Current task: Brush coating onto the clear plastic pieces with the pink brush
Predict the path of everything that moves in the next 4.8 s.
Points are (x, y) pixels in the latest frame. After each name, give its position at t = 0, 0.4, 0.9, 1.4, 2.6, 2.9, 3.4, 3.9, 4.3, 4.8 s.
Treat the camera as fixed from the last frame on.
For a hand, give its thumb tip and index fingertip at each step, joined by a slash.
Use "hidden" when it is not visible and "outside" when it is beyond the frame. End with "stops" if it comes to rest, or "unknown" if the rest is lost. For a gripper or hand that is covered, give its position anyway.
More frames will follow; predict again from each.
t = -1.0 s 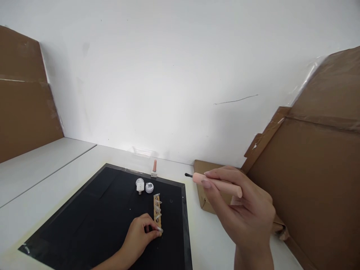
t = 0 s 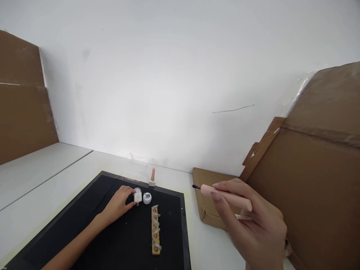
pink-handled brush: (224, 197) (213, 185) (190, 171) (166, 164) (158, 168) (157, 168) (163, 168) (181, 168) stops
small square white bottle: (138, 197) (140, 176) (153, 147) (139, 141) (143, 148) (142, 147) (141, 150) (138, 174) (136, 183) (135, 185)
left hand: (133, 201)/(137, 195) (138, 178)/(138, 175) (152, 153)/(152, 151) (142, 148)/(142, 148) (145, 154)/(144, 153) (145, 154)/(144, 152) (141, 154)/(142, 152) (136, 179)/(139, 177) (131, 190)/(137, 188) (128, 190)/(134, 189)
right hand: (213, 190)/(214, 192) (204, 178)/(203, 181) (186, 167)/(183, 169) (164, 165)/(158, 157) (159, 168)/(151, 163) (158, 169)/(150, 163) (162, 168)/(156, 161) (178, 168)/(173, 163) stops

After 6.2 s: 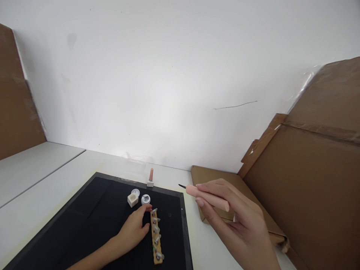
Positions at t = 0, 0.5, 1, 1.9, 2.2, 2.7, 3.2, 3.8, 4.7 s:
pink-handled brush: (206, 197) (203, 194) (201, 194) (196, 188) (187, 184) (182, 182) (183, 179) (187, 182) (181, 189)
wooden holder with clear nail tips: (156, 235) (158, 253) (157, 253) (155, 221) (150, 217) (148, 218) (147, 218) (145, 212) (146, 212)
left hand: (145, 224)/(154, 207) (140, 246)/(150, 227) (144, 256)/(149, 238) (161, 174)/(165, 186) (156, 173)/(161, 182) (152, 170)/(157, 177) stops
right hand: (200, 195)/(192, 191) (197, 192)/(192, 188) (196, 194)/(191, 190) (189, 188)/(187, 181) (182, 182)/(179, 179) (183, 178)/(174, 177) (181, 175)/(176, 174) (182, 178)/(179, 176) (178, 191)/(169, 185)

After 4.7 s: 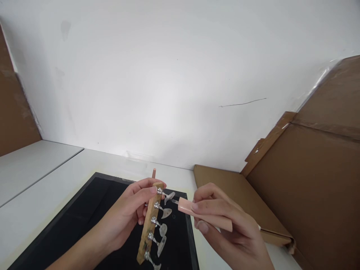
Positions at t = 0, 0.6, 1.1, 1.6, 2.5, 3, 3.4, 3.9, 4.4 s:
left hand: (161, 184)/(164, 188) (162, 186)/(164, 188) (162, 195)/(166, 188) (163, 198)/(168, 192) (164, 189)/(168, 192) stops
right hand: (197, 213)/(189, 211) (196, 215)/(190, 212) (198, 215)/(194, 209) (201, 206)/(190, 202) (200, 210)/(191, 203) (195, 206)/(189, 201) (193, 206)/(192, 201) (194, 205)/(193, 201) (194, 202)/(192, 198)

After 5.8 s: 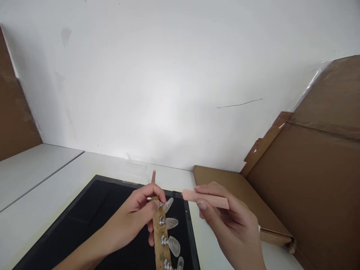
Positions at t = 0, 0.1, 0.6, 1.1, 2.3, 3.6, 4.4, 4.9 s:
pink-handled brush: (204, 198) (208, 200) (200, 212) (207, 202) (213, 230) (209, 223) (209, 210) (209, 215)
left hand: (167, 197)/(164, 205) (165, 196)/(163, 204) (169, 195)/(165, 203) (166, 194)/(162, 202) (171, 192)/(166, 201) (173, 200)/(169, 209) (167, 206)/(170, 214) (168, 208)/(172, 216)
right hand: (198, 196)/(193, 195) (200, 197)/(195, 196) (190, 210)/(188, 203) (199, 199)/(196, 196) (193, 211)/(198, 224) (190, 207)/(197, 220) (192, 200)/(198, 211) (192, 202)/(198, 214)

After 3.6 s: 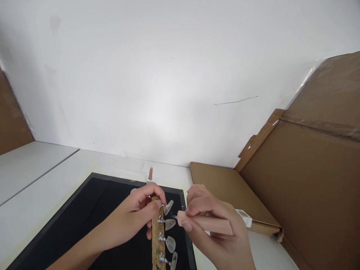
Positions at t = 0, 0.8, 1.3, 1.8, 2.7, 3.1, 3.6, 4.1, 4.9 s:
pink-handled brush: (203, 223) (204, 208) (204, 214) (202, 209) (198, 207) (201, 208) (201, 209) (204, 205) (194, 208)
wooden holder with clear nail tips: (159, 238) (160, 234) (160, 232) (160, 231) (159, 219) (158, 220) (158, 222) (157, 237) (151, 238)
left hand: (168, 199)/(163, 207) (162, 204)/(165, 212) (163, 206)/(167, 214) (163, 207)/(167, 213) (161, 200)/(167, 202) (161, 201)/(167, 206) (160, 203)/(166, 207) (165, 192)/(167, 201) (166, 190)/(166, 199)
right hand: (184, 206)/(192, 219) (187, 198)/(193, 210) (186, 201)/(192, 213) (185, 199)/(191, 210) (181, 196)/(187, 206) (182, 197)/(189, 205) (182, 198)/(189, 206) (186, 199)/(188, 199) (182, 206)/(179, 206)

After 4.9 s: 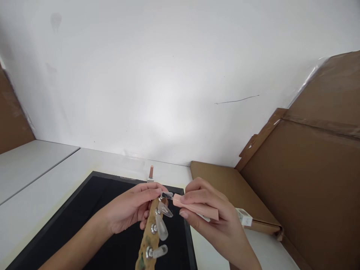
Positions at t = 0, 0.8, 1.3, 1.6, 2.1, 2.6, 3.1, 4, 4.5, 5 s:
pink-handled brush: (194, 206) (204, 195) (187, 198) (190, 201) (196, 209) (205, 213) (184, 193) (203, 205) (190, 208) (187, 209)
wooden holder with clear nail tips: (151, 235) (141, 234) (144, 235) (143, 235) (142, 233) (140, 231) (143, 233) (142, 231) (144, 235) (144, 234)
left hand: (166, 189)/(166, 197) (164, 188)/(168, 196) (164, 188)/(168, 195) (163, 187)/(169, 194) (162, 186)/(166, 193) (160, 186)/(164, 191) (160, 186)/(166, 187) (159, 184)/(165, 185) (160, 188)/(166, 190) (162, 187)/(165, 192)
right hand: (182, 204)/(179, 204) (189, 189)/(181, 183) (175, 195)/(168, 190) (177, 196)/(170, 193) (182, 205)/(175, 200) (191, 209)/(181, 204) (169, 197)/(168, 182) (187, 197)/(184, 190) (172, 205)/(162, 212) (176, 201)/(162, 199)

